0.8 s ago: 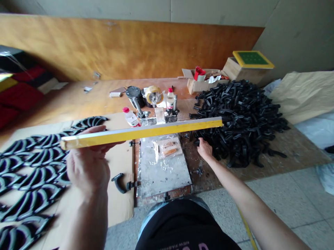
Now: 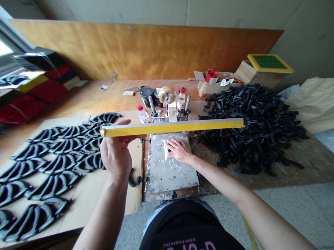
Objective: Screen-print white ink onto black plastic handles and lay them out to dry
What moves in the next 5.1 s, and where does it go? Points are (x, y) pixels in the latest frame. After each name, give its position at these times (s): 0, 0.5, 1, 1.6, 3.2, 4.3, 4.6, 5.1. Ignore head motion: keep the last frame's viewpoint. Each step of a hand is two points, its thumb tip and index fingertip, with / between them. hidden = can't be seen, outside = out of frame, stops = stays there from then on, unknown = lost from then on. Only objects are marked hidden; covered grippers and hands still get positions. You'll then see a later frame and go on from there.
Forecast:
screen printing frame: (172, 127) (175, 163) (175, 162) (174, 163) (167, 129) (174, 162) stops
small wooden squeegee: (172, 115) (172, 115) (173, 147) (171, 132) (173, 114) (173, 147) (171, 144) (168, 116)
black plastic handle: (169, 148) hidden hidden hidden (119, 180) stops
left hand: (111, 128)/(128, 121) (144, 174)/(144, 166) (150, 174)/(149, 169) (147, 174)/(145, 167) unknown
right hand: (168, 155)/(164, 144) (187, 126)/(187, 116) (177, 149)/(174, 151) (171, 138)/(167, 132) (186, 145)/(182, 142) (179, 148)/(176, 149) (177, 146)/(174, 148) (182, 121)/(180, 112)

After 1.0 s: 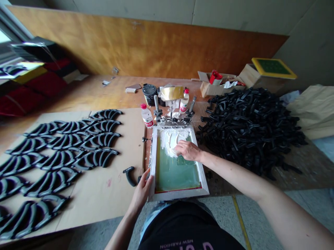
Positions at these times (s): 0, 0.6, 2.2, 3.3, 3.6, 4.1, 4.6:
screen printing frame: (177, 163) (177, 164) (170, 129) (177, 163) (177, 162) (179, 161) (176, 130)
small wooden squeegee: (178, 148) (176, 133) (177, 114) (178, 149) (177, 146) (177, 117) (177, 117)
black plastic handle: hidden hidden (186, 144) hidden hidden hidden (176, 146)
right hand: (180, 150)/(177, 152) (175, 138)/(171, 133) (189, 147)/(185, 143) (183, 149)/(179, 150) (181, 148)/(177, 149) (187, 122)/(185, 113) (178, 154)/(178, 153)

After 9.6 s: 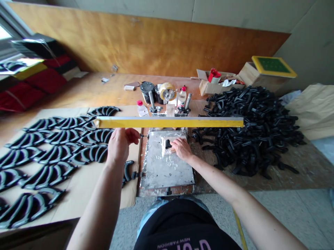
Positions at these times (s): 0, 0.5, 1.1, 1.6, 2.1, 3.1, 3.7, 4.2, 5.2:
screen printing frame: (170, 123) (173, 158) (172, 158) (172, 159) (177, 125) (177, 125) (173, 147) (172, 158) (171, 150)
small wooden squeegee: (170, 110) (170, 123) (167, 141) (167, 111) (167, 111) (167, 111) (167, 111) (169, 132) (171, 112)
black plastic handle: (169, 144) hidden hidden hidden (173, 144) (105, 191) (97, 193) stops
left hand: (125, 125)/(135, 131) (146, 161)/(143, 155) (147, 161)/(145, 157) (137, 154)/(141, 150) (141, 135)/(147, 133) (108, 179)/(111, 188) (129, 136)/(142, 138) (148, 159)/(147, 155) (131, 142)/(140, 141)
right hand: (171, 148)/(170, 146) (176, 128)/(176, 119) (172, 145)/(171, 147) (174, 118)/(173, 107) (179, 146)/(177, 141) (194, 144)/(191, 140) (191, 134)/(189, 136) (172, 136)/(170, 136) (183, 112)/(185, 103)

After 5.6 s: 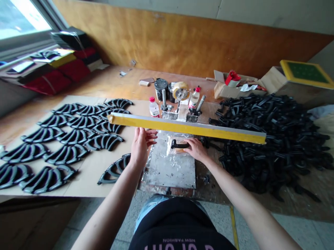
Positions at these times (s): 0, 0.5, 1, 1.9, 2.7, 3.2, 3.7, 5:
screen printing frame: (185, 128) (185, 128) (185, 128) (185, 128) (185, 128) (185, 128) (185, 128) (175, 159)
small wooden squeegee: (183, 112) (183, 112) (183, 112) (183, 112) (183, 112) (183, 112) (183, 112) (176, 135)
black plastic handle: (126, 160) (126, 160) (125, 159) (112, 163) (107, 161) stops
black plastic handle: (120, 164) (120, 164) (118, 167) (106, 162) (101, 160) stops
black plastic handle: (115, 168) (115, 168) (108, 173) (98, 163) (94, 160) stops
black plastic handle: (110, 174) (110, 174) (100, 180) (90, 164) (87, 162) stops
black plastic handle: (104, 181) (104, 181) (92, 189) (81, 166) stops
black plastic handle: (180, 145) (137, 174) (105, 193) (133, 162) (133, 162) (137, 159) (136, 163) (135, 161)
black plastic handle: hidden hidden hidden hidden hidden (226, 161) (208, 151) hidden
left hand: (145, 128)/(150, 126) (132, 173)/(139, 178) (99, 189)/(109, 196) (86, 169)/(89, 172) (118, 169)/(117, 174) (141, 161)/(140, 163) (136, 164)/(137, 167) (153, 155)/(152, 150)
right hand: (187, 147)/(185, 141) (143, 178)/(140, 175) (120, 170)/(125, 166) (103, 176)/(109, 165) (143, 155)/(141, 154) (229, 164)/(227, 161) (205, 152)/(205, 148) (179, 138)/(177, 139)

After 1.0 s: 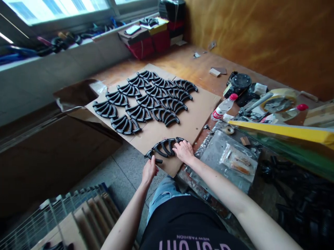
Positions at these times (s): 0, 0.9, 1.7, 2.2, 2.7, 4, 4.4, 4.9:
screen printing frame: (284, 133) (284, 133) (284, 133) (284, 133) (284, 133) (230, 174) (233, 176) (260, 183)
small wooden squeegee: (275, 130) (275, 130) (275, 130) (275, 130) (275, 130) (272, 161) (284, 179) outside
black plastic handle: (179, 142) (166, 138) (163, 134) stops
black plastic handle: (172, 146) (162, 135) (159, 131) stops
black plastic handle: (165, 147) (157, 133) (155, 129) stops
black plastic handle: (158, 149) (152, 130) (152, 127) stops
black plastic handle: (151, 153) (147, 128) stops
black plastic handle: (157, 161) (184, 149) (184, 149) (192, 150) (190, 154) (194, 153) stops
black plastic handle: hidden hidden hidden (304, 222) (296, 200) hidden hidden hidden
left hand: (155, 155)/(158, 165) (148, 132)/(147, 135) (171, 147)/(168, 150) (198, 155)/(193, 155) (194, 156)/(189, 157) (213, 157)/(208, 149) (215, 158)/(208, 150) (238, 144)/(231, 145)
right hand: (173, 149)/(175, 148) (159, 146)/(164, 138) (205, 152)/(202, 149) (303, 226)/(297, 219) (279, 193)/(280, 188) (252, 158)/(248, 157) (250, 168)/(244, 167) (300, 149)/(301, 142)

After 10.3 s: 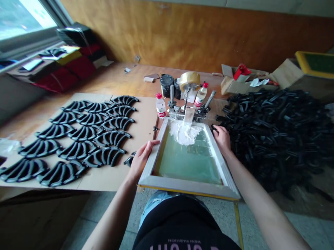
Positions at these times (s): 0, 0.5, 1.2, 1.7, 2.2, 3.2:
screen printing frame: (187, 154) (183, 154) (183, 156) (198, 126) (165, 123) (185, 122)
small wooden squeegee: (189, 115) (185, 140) (188, 122) (192, 108) stops
black plastic handle: hidden hidden hidden (186, 142) (150, 166) hidden
left hand: (153, 143)/(158, 142) (160, 155)/(158, 149) (158, 152)/(157, 146) (150, 116)/(159, 115) (146, 164)/(153, 168) (151, 122)/(157, 124)
right hand: (211, 128)/(211, 120) (188, 140)/(186, 141) (188, 127)/(185, 117) (199, 137)/(200, 134) (201, 156)/(196, 156) (186, 145)/(187, 136)

